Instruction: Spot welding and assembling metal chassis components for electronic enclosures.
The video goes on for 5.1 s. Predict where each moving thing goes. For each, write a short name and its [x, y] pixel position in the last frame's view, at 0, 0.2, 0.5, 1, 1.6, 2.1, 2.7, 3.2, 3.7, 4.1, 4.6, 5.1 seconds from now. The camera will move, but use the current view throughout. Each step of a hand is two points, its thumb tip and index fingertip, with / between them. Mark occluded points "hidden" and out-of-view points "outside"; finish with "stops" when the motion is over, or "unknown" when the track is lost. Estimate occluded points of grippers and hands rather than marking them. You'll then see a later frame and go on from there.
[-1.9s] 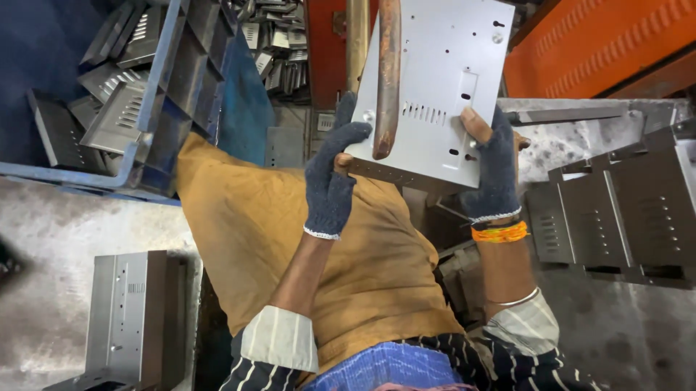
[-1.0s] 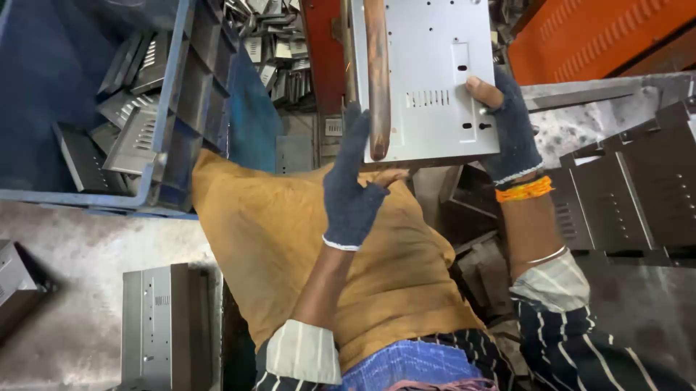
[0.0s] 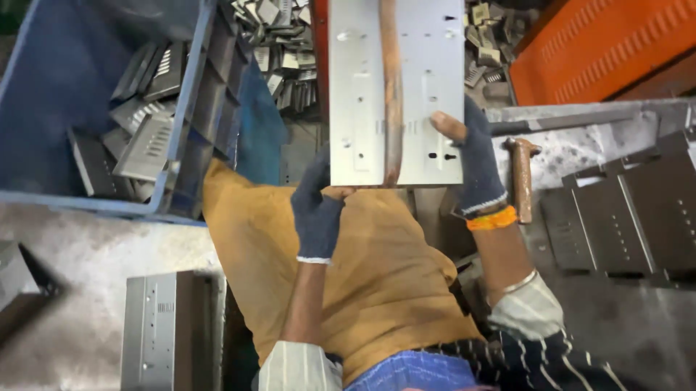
grey metal chassis with louvered end: [397, 92] [387, 88] [369, 84] [352, 79] [418, 165] [471, 132] [468, 127] [465, 117] [362, 214] [392, 210] [328, 147] [316, 121]
left hand: [346, 186]/[334, 148] [334, 183]/[324, 155] [314, 175]/[307, 158] [294, 169]/[294, 157] [372, 152]/[344, 131] [393, 181]/[365, 106] [393, 175]/[371, 111] [336, 144]/[358, 96] [286, 223]/[310, 204] [310, 202]/[311, 232] [376, 141]/[353, 157] [369, 136]/[348, 141]
right hand: [439, 116]/[432, 88] [430, 111]/[421, 83] [417, 111]/[407, 88] [406, 101]/[397, 87] [447, 147]/[461, 130] [427, 131]/[447, 151] [429, 142]/[447, 149] [419, 123]/[439, 137] [439, 178]/[434, 196] [469, 199]/[460, 191] [425, 181]/[426, 133] [393, 167]/[409, 116]

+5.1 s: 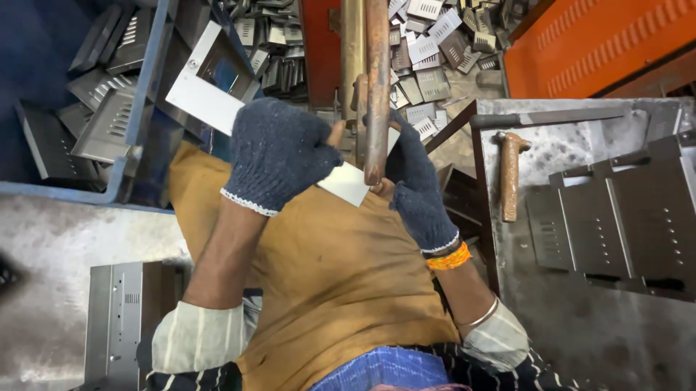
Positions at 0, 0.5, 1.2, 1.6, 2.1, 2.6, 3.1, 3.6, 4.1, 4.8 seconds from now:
grey metal chassis with louvered end: [277, 125] [280, 123] [306, 112] [310, 134] [602, 248] outside outside hidden hidden hidden
grey perforated metal chassis: [125, 326] [125, 326] [125, 326] [125, 326] [125, 326] [125, 326] [125, 326] [91, 357] [32, 372] [170, 134]
small louvered metal panel: [109, 125] [109, 125] [109, 125] [109, 125] [109, 125] [109, 125] [109, 125] [109, 125] [109, 125] [133, 115]
left hand: [341, 142]/[318, 145] [345, 138]/[324, 142] [354, 139]/[341, 132] [360, 159]/[341, 154] [591, 299]/[599, 286] [567, 265]/[561, 253] [442, 227]/[444, 218] [171, 296]/[127, 284] [112, 351]/[74, 319] [127, 135]/[123, 123]
right hand: [366, 176]/[388, 120] [370, 185]/[392, 120] [412, 152]/[404, 115] [425, 154]/[414, 123] [681, 237]/[657, 233] outside [491, 201]/[499, 189] [292, 285]/[291, 266] [140, 340]/[75, 310] [257, 186]/[283, 165]

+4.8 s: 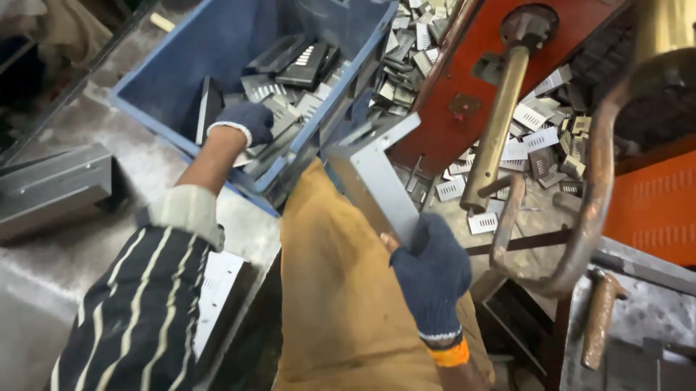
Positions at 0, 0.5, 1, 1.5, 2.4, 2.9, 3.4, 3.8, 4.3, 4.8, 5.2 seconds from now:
grey perforated metal chassis: [375, 179] [378, 166] [425, 225] outside [635, 316] [636, 315] [673, 303] [679, 283] [679, 279] [674, 285] [673, 345]
small louvered metal panel: [277, 117] [282, 115] [254, 119] [390, 238] [443, 263] [450, 250] [470, 225] [481, 204] [484, 197] [475, 224] [493, 324]
left hand: [268, 132]/[268, 121] [279, 131]/[271, 119] [258, 147]/[256, 123] [386, 231]/[427, 222] [433, 255]/[451, 270] [449, 255]/[461, 244] [510, 285]/[459, 206] [515, 252]/[471, 184] [515, 247]/[472, 179] [479, 236]/[465, 197] [476, 283]/[485, 236]
right hand: [384, 236]/[416, 228] [387, 233]/[416, 224] [398, 250]/[428, 254] outside [548, 331]/[554, 298] [543, 329]/[558, 292] [560, 297]/[556, 264] [567, 277]/[581, 243] [566, 275]/[583, 246] [569, 298]/[585, 260] [593, 321]/[590, 279]

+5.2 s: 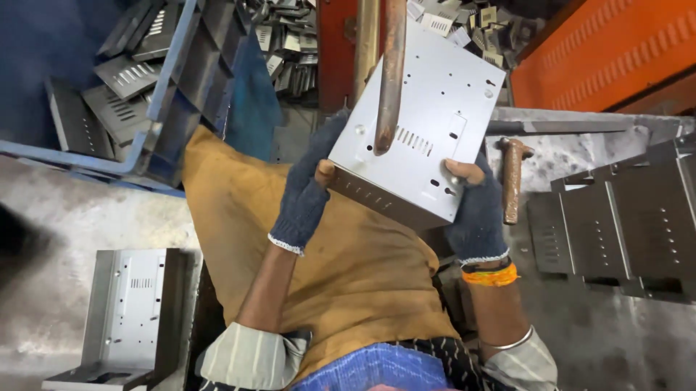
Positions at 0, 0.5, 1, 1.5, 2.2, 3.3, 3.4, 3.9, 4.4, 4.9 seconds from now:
grey perforated metal chassis: [419, 122] [440, 99] [450, 97] [442, 84] [411, 74] [356, 70] [341, 72] [358, 72] [397, 174] [402, 230]
small louvered metal panel: [381, 202] [411, 185] [416, 184] [418, 176] hidden [343, 166] [330, 170] [343, 162] [375, 212] [399, 249]
copper-colored hammer: [511, 179] [511, 179] [511, 179] [511, 179] [511, 179] [511, 179] [511, 179] [511, 179] [511, 179] [525, 175]
left hand: [331, 163]/[343, 124] [356, 151]/[369, 132] [362, 155]/[372, 138] [359, 158]/[366, 139] [377, 177]/[369, 146] [291, 169]/[281, 130] [282, 165]/[274, 132] [296, 145]/[290, 133] [377, 196]/[373, 188] [398, 215]/[400, 214]
right hand: [453, 163]/[449, 131] [463, 131]/[468, 109] [467, 134]/[479, 104] [461, 123]/[470, 85] [456, 95]/[449, 60] [385, 104]/[391, 78] [390, 104]/[393, 81] [404, 101]/[407, 78] [427, 182]/[407, 179] [501, 188]/[524, 184]

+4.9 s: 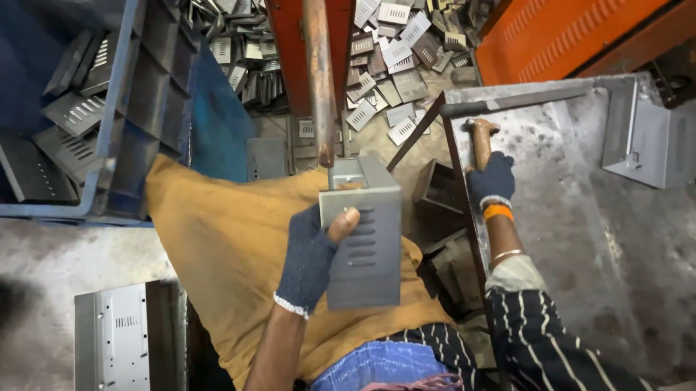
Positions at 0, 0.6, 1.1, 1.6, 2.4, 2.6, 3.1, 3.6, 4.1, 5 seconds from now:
grey perforated metal chassis: [362, 228] [408, 217] [402, 227] [404, 219] [354, 228] [349, 153] [298, 94] [289, 118] [269, 194] [136, 133]
small louvered metal panel: [362, 248] [398, 230] [392, 232] [395, 228] [320, 262] [283, 164] [266, 127] [257, 146] [227, 187] hidden
copper-colored hammer: [482, 152] [487, 170] [487, 163] [459, 204] [486, 169] stops
left hand: [354, 214]/[360, 212] [360, 192]/[367, 187] [352, 189]/[360, 185] [353, 189]/[360, 182] [325, 243]/[317, 215] [318, 183]/[287, 130] [322, 176]/[298, 105] [319, 181]/[304, 110] [214, 165]/[264, 121] [286, 116]/[250, 135]
right hand: [469, 166]/[490, 160] [459, 193]/[477, 157] [464, 186]/[473, 156] [452, 180]/[441, 176] [355, 192]/[378, 211] [356, 136]/[378, 160] [359, 109]/[390, 136] [366, 134]/[385, 143] [341, 122]/[375, 150] [324, 170]/[336, 108]

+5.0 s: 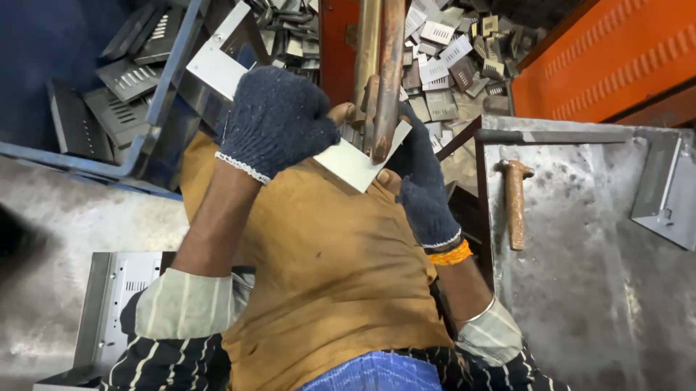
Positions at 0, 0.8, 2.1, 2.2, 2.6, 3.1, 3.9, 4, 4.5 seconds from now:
grey perforated metal chassis: [294, 114] [306, 114] [570, 236] [605, 225] [608, 224] [598, 234] stops
small louvered metal panel: hidden hidden [577, 267] [555, 226] [547, 205] [554, 234] stops
grey perforated metal chassis: [117, 304] [117, 304] [117, 304] [117, 304] [117, 304] [117, 304] [139, 241] [192, 193] [281, 143]
left hand: [348, 113]/[308, 126] [353, 125]/[331, 126] [554, 267]/[566, 247] [532, 255]/[544, 243] [475, 229]/[483, 222] [221, 238]/[206, 231] [184, 270]/[176, 238] [144, 216]/[129, 184] [153, 108]/[145, 91]
right hand: [375, 171]/[395, 112] [378, 176]/[406, 125] [653, 244]/[638, 262] [598, 231]/[607, 236] [556, 220]/[585, 208] [295, 250]/[290, 234] [234, 254]/[203, 209] [274, 227]/[259, 187] [302, 196]/[323, 168]

